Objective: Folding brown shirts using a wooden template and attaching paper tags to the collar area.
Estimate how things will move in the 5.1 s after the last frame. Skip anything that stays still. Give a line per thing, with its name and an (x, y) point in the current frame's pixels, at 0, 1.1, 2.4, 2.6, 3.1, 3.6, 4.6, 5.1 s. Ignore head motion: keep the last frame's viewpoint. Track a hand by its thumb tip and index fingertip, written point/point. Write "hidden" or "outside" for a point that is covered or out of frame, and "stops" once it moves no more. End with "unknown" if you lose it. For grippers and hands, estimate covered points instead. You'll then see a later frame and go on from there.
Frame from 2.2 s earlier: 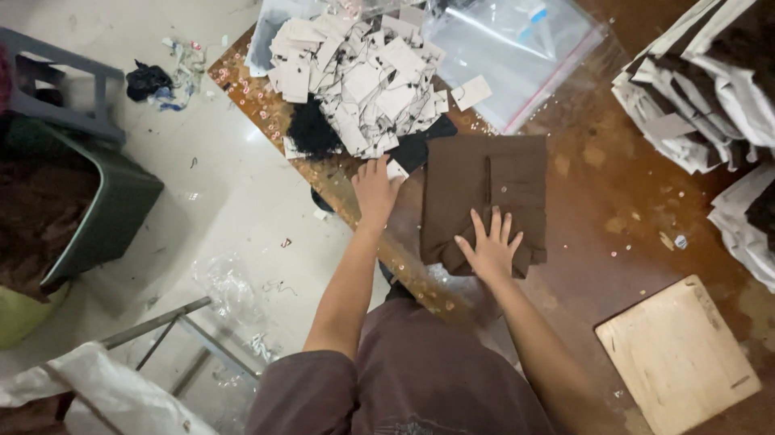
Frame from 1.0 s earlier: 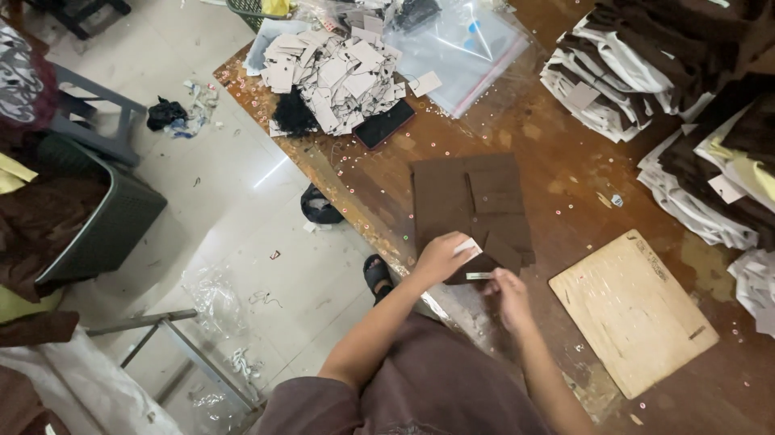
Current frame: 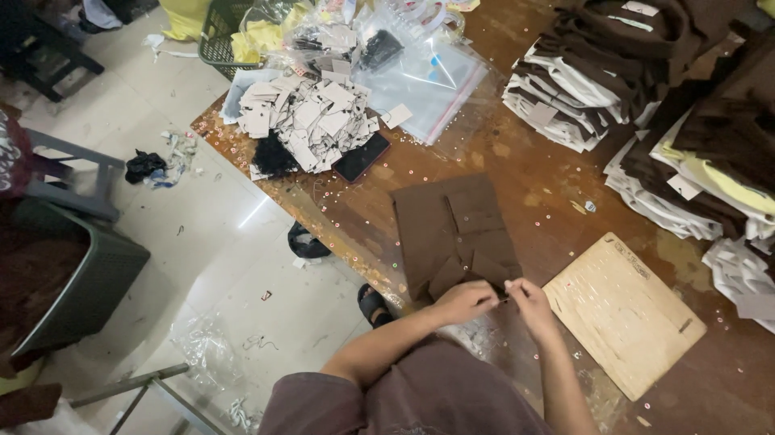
white paper tag: hidden (516, 298) (506, 327) (499, 325) (479, 321) (476, 323) (473, 316) (477, 296)
left hand: (496, 301)/(498, 299) (459, 291)/(461, 283) (467, 284)/(468, 287) (460, 265)/(461, 268) (465, 267)/(469, 257) (473, 301)/(490, 282) (481, 293)/(487, 284) (456, 304)/(458, 286)
right hand: (508, 285)/(505, 295) (483, 291)/(481, 290) (468, 305)/(464, 300) (478, 315)/(478, 308) (484, 311)/(484, 310) (484, 300)/(481, 299) (482, 304)/(493, 305) (493, 288)/(497, 285)

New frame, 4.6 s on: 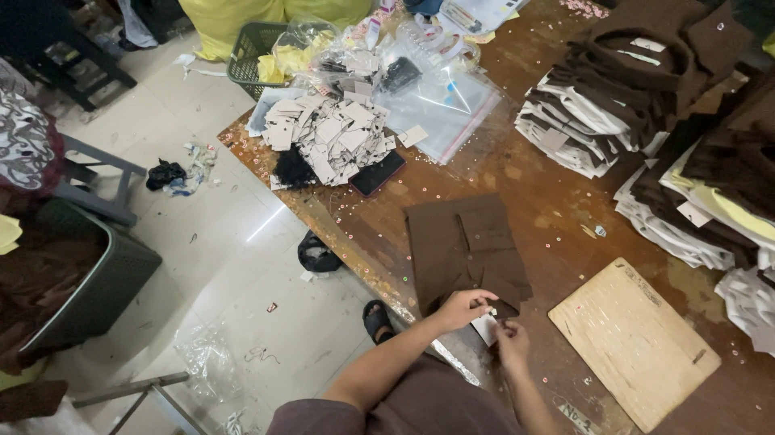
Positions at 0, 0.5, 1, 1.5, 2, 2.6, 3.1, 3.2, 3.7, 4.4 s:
brown shirt: (466, 255) (467, 252) (469, 251) (482, 225) (489, 279) (487, 281) outside outside outside outside
white paper tag: (484, 329) (490, 306) (524, 287) (524, 287) (524, 287) (531, 282) outside outside outside outside
left hand: (491, 309)/(498, 300) (466, 320)/(468, 302) (453, 331)/(461, 312) (456, 291)/(459, 276) (455, 321)/(455, 305) (487, 295)/(472, 267) outside outside outside (547, 343)/(554, 326)
right hand: (491, 321)/(501, 324) (503, 305)/(507, 303) (493, 312)/(497, 301) (500, 308)/(496, 281) (490, 342)/(495, 328) (526, 278)/(537, 282) outside outside outside (542, 356)/(560, 351)

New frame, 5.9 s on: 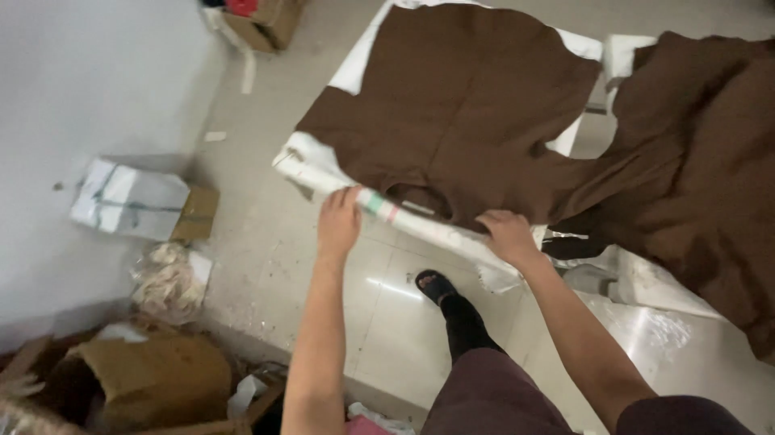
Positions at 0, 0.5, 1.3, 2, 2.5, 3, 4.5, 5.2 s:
brown shirt: (460, 115) (463, 95) (374, 419) outside outside outside stops
left hand: (356, 210)/(358, 189) (352, 168)/(361, 160) outside outside outside outside outside outside
right hand: (485, 233)/(480, 219) (489, 209)/(487, 204) (464, 374)/(457, 375) outside outside outside outside outside

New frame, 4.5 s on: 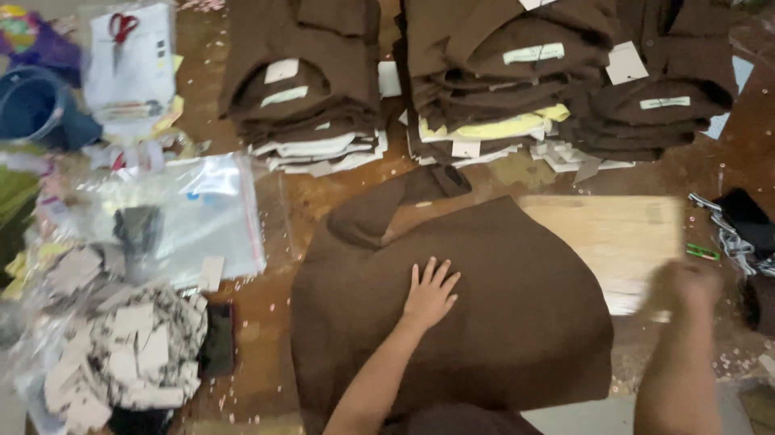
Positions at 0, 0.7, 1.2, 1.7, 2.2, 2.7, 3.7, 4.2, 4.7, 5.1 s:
wooden folding board: (609, 251) (502, 286) (405, 327) (338, 352) (342, 364) (332, 347) (323, 337) stops
brown shirt: (454, 308) (454, 308) (454, 308) (454, 308) (454, 308) (454, 308) (454, 308) (456, 309) (461, 288) (461, 296)
left hand: (456, 295)/(457, 273) (353, 406)/(341, 389) outside/(298, 417) (292, 423)/(282, 411) (297, 415)/(292, 405) (289, 392)/(283, 384) outside (290, 379)/(261, 357) outside (364, 430)/(357, 426)
right hand: (639, 304)/(661, 288) (564, 300)/(568, 304) (462, 340)/(464, 336) (388, 375)/(402, 351) (387, 408)/(392, 372) (379, 400)/(386, 360) (504, 434)/(484, 410) (531, 381)/(546, 364) (580, 372)/(597, 364) outside

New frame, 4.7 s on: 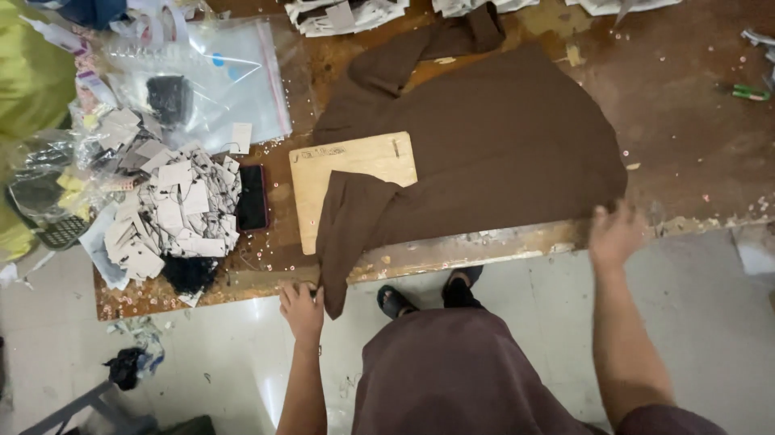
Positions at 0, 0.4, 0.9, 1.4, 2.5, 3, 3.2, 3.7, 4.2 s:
brown shirt: (478, 151) (480, 144) (477, 142) (469, 131) (459, 153) (462, 166) (452, 163) (462, 163) (452, 159)
left hand: (321, 288)/(308, 290) (385, 257)/(378, 254) (371, 200)/(380, 187) (368, 217)/(358, 205) (353, 171)/(344, 163) (355, 184)/(346, 170) (355, 182)/(346, 168) (344, 192)/(347, 179) (367, 176)/(375, 189)
right hand: (598, 207)/(616, 201) (435, 301)/(412, 266) (427, 219)/(428, 217) (524, 143)/(528, 135) (547, 154)/(548, 144) (440, 67)/(447, 67) (411, 55)/(430, 58) (453, 226)/(456, 199) (390, 69)/(419, 47)

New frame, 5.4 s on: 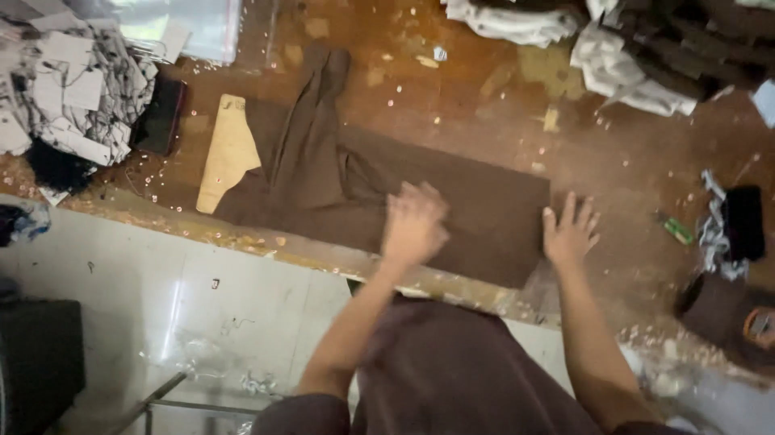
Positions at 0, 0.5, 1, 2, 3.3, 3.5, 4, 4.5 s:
wooden folding board: (228, 153) (228, 153) (228, 153) (228, 153) (341, 227) (364, 204) (467, 175) (427, 153)
brown shirt: (381, 193) (385, 193) (358, 188) (270, 167) (292, 182) (308, 174) (307, 167) (267, 151)
left hand: (440, 224)/(436, 197) (496, 287)/(506, 250) (422, 251)/(413, 254) (218, 206)/(225, 211) (287, 252)/(276, 248) (311, 243)/(303, 239) (307, 233)/(309, 240) (234, 205)/(230, 204)
right hand: (546, 204)/(572, 189) (517, 193)/(527, 182) (477, 216)/(462, 206) (211, 141)/(207, 138) (365, 213)/(368, 213) (377, 212)/(377, 216) (522, 196)/(526, 201) (258, 179)/(261, 156)

